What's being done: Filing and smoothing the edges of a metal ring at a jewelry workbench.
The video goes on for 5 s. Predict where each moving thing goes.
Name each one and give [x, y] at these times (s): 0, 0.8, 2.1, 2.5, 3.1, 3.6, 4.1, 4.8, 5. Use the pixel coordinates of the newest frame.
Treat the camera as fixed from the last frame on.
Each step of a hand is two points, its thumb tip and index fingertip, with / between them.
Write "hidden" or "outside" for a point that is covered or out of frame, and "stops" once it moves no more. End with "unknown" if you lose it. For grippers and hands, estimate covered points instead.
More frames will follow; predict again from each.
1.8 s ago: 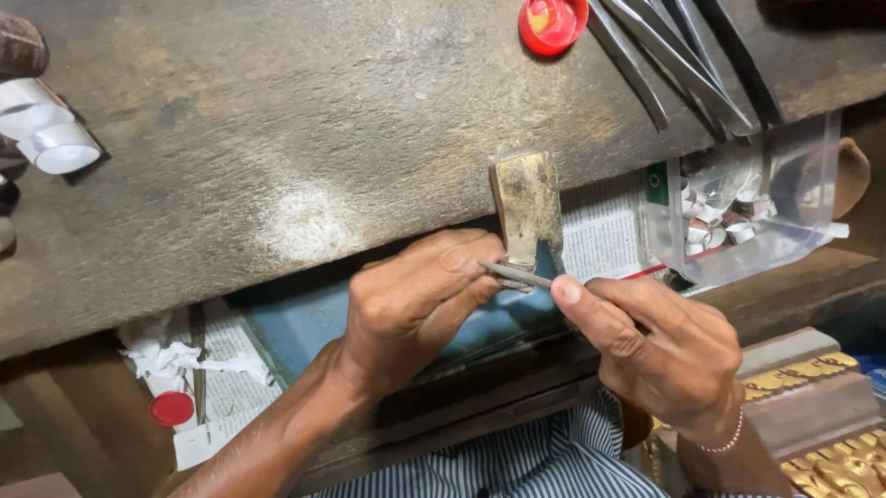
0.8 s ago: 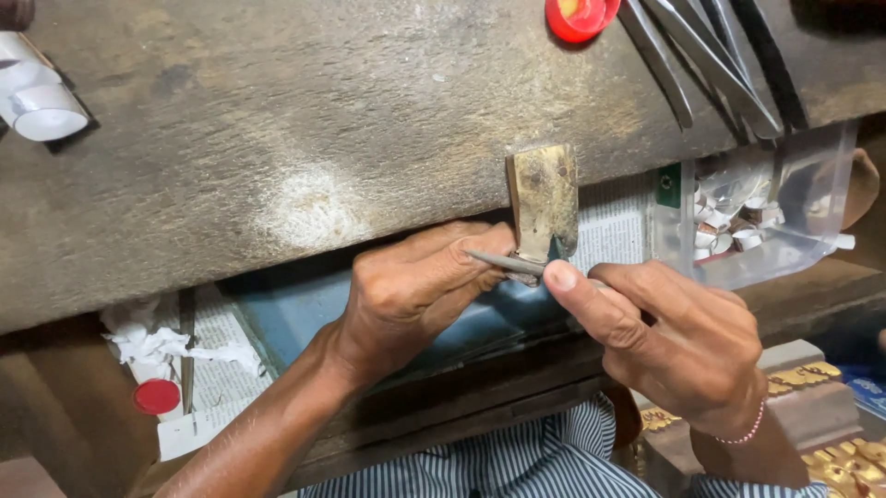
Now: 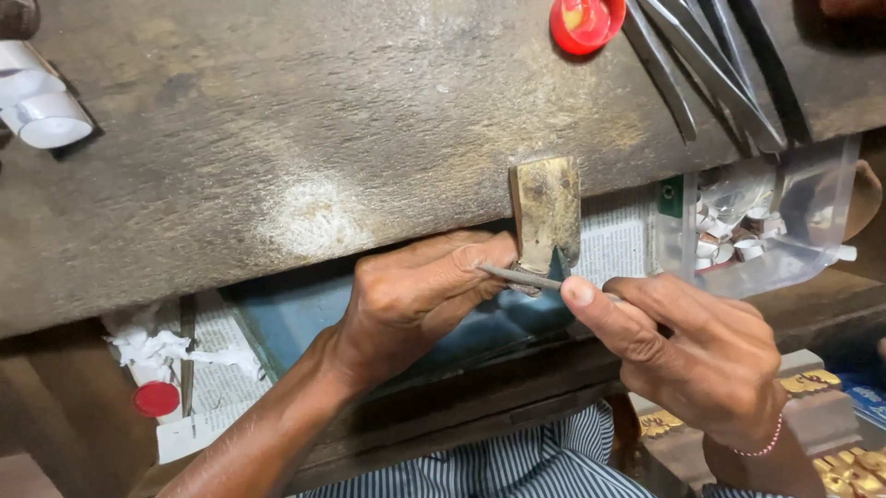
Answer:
metal file with red handle: [547, 284] [547, 287] [559, 290] [548, 282] [542, 282] [560, 277] [538, 281] [555, 265] [590, 277]
right hand: [649, 290]/[579, 288] [620, 291]/[577, 290] [642, 300]/[587, 295] [617, 293]/[571, 290] [611, 300]/[566, 293] [640, 303]/[588, 294] [620, 309]/[563, 294] [643, 294]/[583, 279] [659, 294]/[620, 292]

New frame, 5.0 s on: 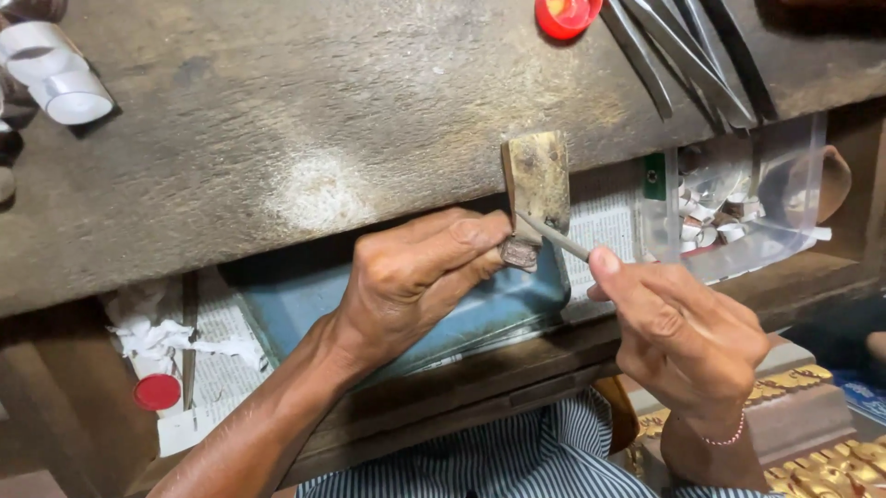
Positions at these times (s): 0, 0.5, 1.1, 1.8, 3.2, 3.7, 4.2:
metal file with red handle: [577, 250] [538, 259] [516, 242] [556, 266] [548, 268] [537, 263] [521, 249]
right hand: [642, 264]/[604, 260] [595, 275]/[562, 267] [584, 261]/[537, 244] [622, 278]/[578, 276] [613, 282]/[569, 280] [599, 280]/[557, 271] [587, 263]/[541, 255]

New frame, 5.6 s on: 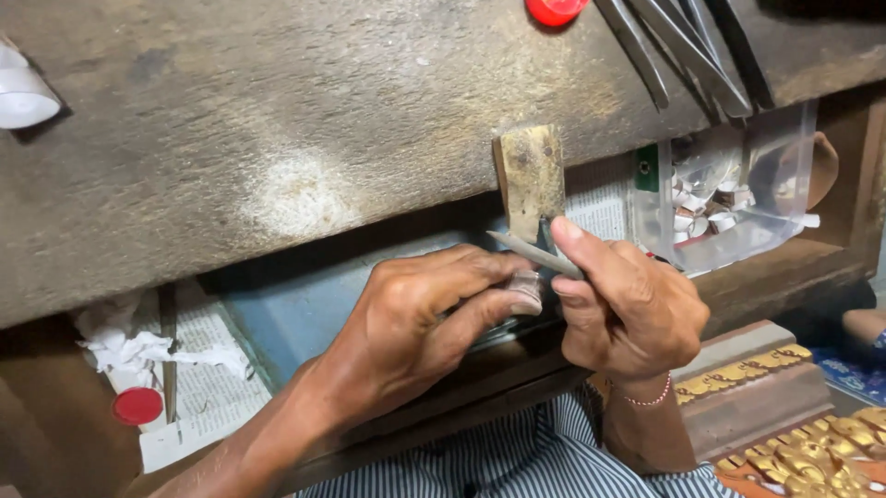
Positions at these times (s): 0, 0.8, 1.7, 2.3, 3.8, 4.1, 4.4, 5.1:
metal file with red handle: [558, 264] [559, 259] [554, 258] [561, 255] [537, 248] [537, 248] [557, 274] [538, 265]
wide silver ring: [523, 286] [502, 265] [503, 265] [500, 264] [511, 251] [516, 257] stops
left hand: [525, 309]/[534, 287] [489, 266]/[536, 253] [511, 304]/[503, 279] [516, 303]/[504, 292] [530, 283]/[505, 227] [515, 284]/[497, 253] [519, 274]/[528, 256] [516, 277]/[525, 267]
right hand: [570, 276]/[578, 233] [571, 278]/[581, 234] [576, 275]/[575, 235] [581, 276]/[583, 234] [596, 271]/[567, 255] [615, 267]/[575, 257] [635, 288]/[590, 285] [616, 288]/[568, 274]

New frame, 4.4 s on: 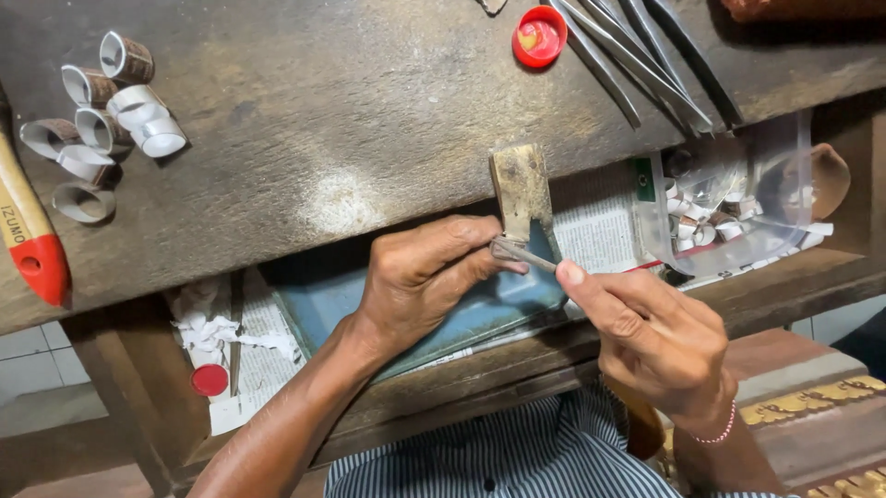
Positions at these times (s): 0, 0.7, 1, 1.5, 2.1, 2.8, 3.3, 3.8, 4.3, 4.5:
metal file with red handle: [547, 266] [537, 258] [530, 249] [553, 244] [530, 237] [528, 242] [549, 232] [573, 196] [572, 204] [574, 207]
wide silver ring: [507, 249] [504, 251] [503, 250] [499, 247] [499, 249] [502, 251] [503, 249] [491, 248] [491, 261] [490, 260]
left hand: [506, 261]/[516, 247] [505, 264]/[514, 256] [504, 262]/[512, 255] [496, 266]/[504, 248] [496, 261]/[511, 256] [497, 259]/[505, 247] [505, 270]/[503, 251] [497, 276]/[501, 273] [490, 287]/[511, 240] [491, 285]/[511, 258]
right hand: [620, 278]/[572, 273] [601, 279]/[552, 263] [587, 273]/[544, 254] [607, 258]/[558, 254] [595, 260]/[541, 249] [588, 256]/[531, 246] [583, 264]/[560, 243] [553, 240]/[574, 196] [557, 233]/[570, 192] [556, 232]/[567, 191]

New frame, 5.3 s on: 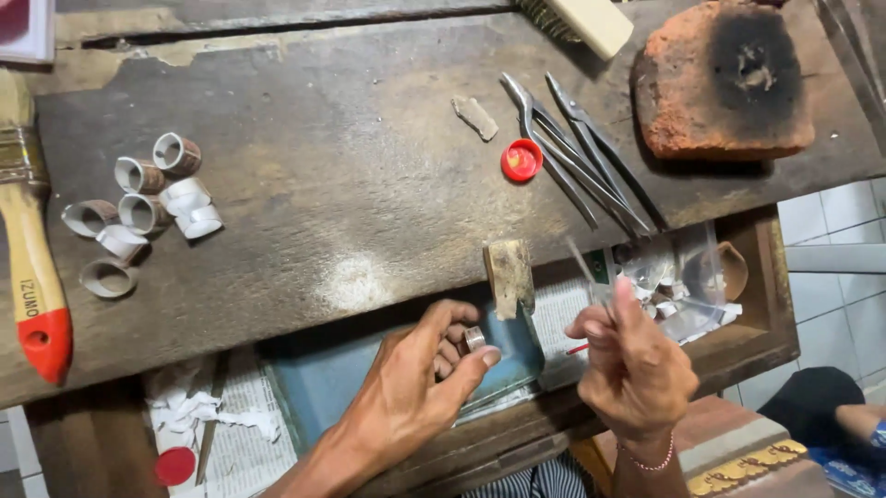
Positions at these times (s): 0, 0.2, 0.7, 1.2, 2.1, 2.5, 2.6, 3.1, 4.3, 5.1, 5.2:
metal file with red handle: [592, 281] [558, 250] [496, 203] [494, 231] [505, 224] stops
wide silver ring: [473, 339] [484, 345] [472, 361] hidden hidden [443, 351] [441, 352] hidden [377, 386] stops
brass wire brush with wooden block handle: [574, 19] [574, 19] [574, 19] [574, 19] outside [628, 81] [604, 161] [418, 414] [462, 346] [462, 333] [462, 332]
left hand: [491, 356]/[478, 323] [501, 366]/[485, 345] [487, 381]/[470, 366] [453, 376]/[449, 371] [443, 374]/[453, 369] [451, 374]/[458, 343] [450, 372]/[451, 341] [412, 463]/[397, 402] [388, 411]/[385, 358] [373, 414]/[389, 366] [370, 410]/[390, 364]
right hand: [590, 327]/[629, 305] [589, 292]/[566, 260] [518, 213]/[481, 207] [512, 237]/[503, 226] [548, 13]/outside [658, 168]/[611, 118] [639, 239]/[605, 190] [464, 403]/[438, 376] [479, 360]/[474, 316] [471, 359]/[472, 310] [471, 359]/[472, 309]

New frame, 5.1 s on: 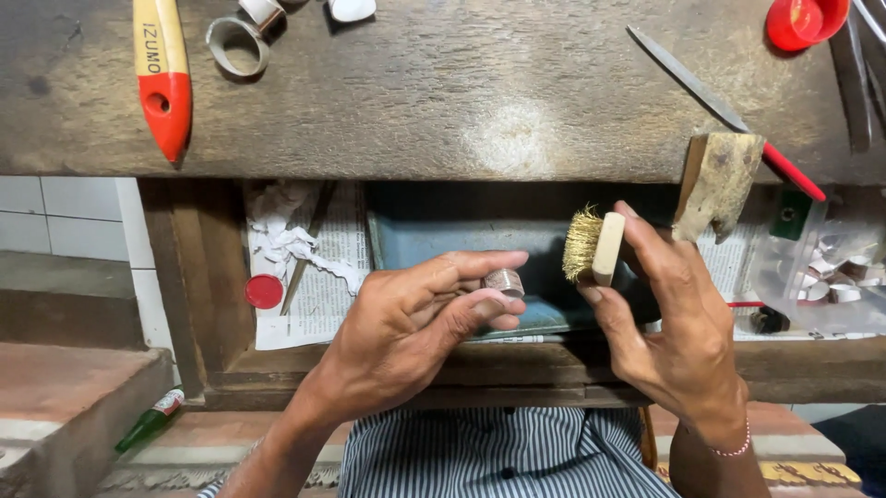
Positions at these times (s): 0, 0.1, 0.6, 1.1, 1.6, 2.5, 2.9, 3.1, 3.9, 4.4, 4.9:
wide silver ring: [504, 284] [503, 281] [502, 278] [488, 280] [483, 279] [501, 272] [501, 273] [500, 274] [503, 308] [515, 293] [504, 298]
brass wire brush with wooden block handle: [597, 248] [598, 246] [595, 244] [592, 254] [583, 252] [576, 252] [575, 249] [580, 248] [569, 299] [506, 374] [562, 339]
left hand: [494, 305]/[519, 258] [493, 300]/[519, 257] [494, 290]/[520, 252] [479, 278]/[520, 247] [482, 276]/[521, 250] [504, 299]/[513, 253] [507, 303]/[513, 255] [508, 303]/[512, 256] [497, 322]/[503, 321] [480, 319]/[509, 311] [511, 319]/[507, 303]
right hand: [599, 280]/[631, 222] [600, 281]/[632, 220] [594, 282]/[632, 220] [594, 287]/[627, 225] [590, 287]/[620, 223] [584, 289]/[612, 226] [583, 287]/[610, 224] [591, 284]/[619, 223] [592, 301]/[593, 266] [573, 354]/[542, 318] [578, 335]/[586, 292]

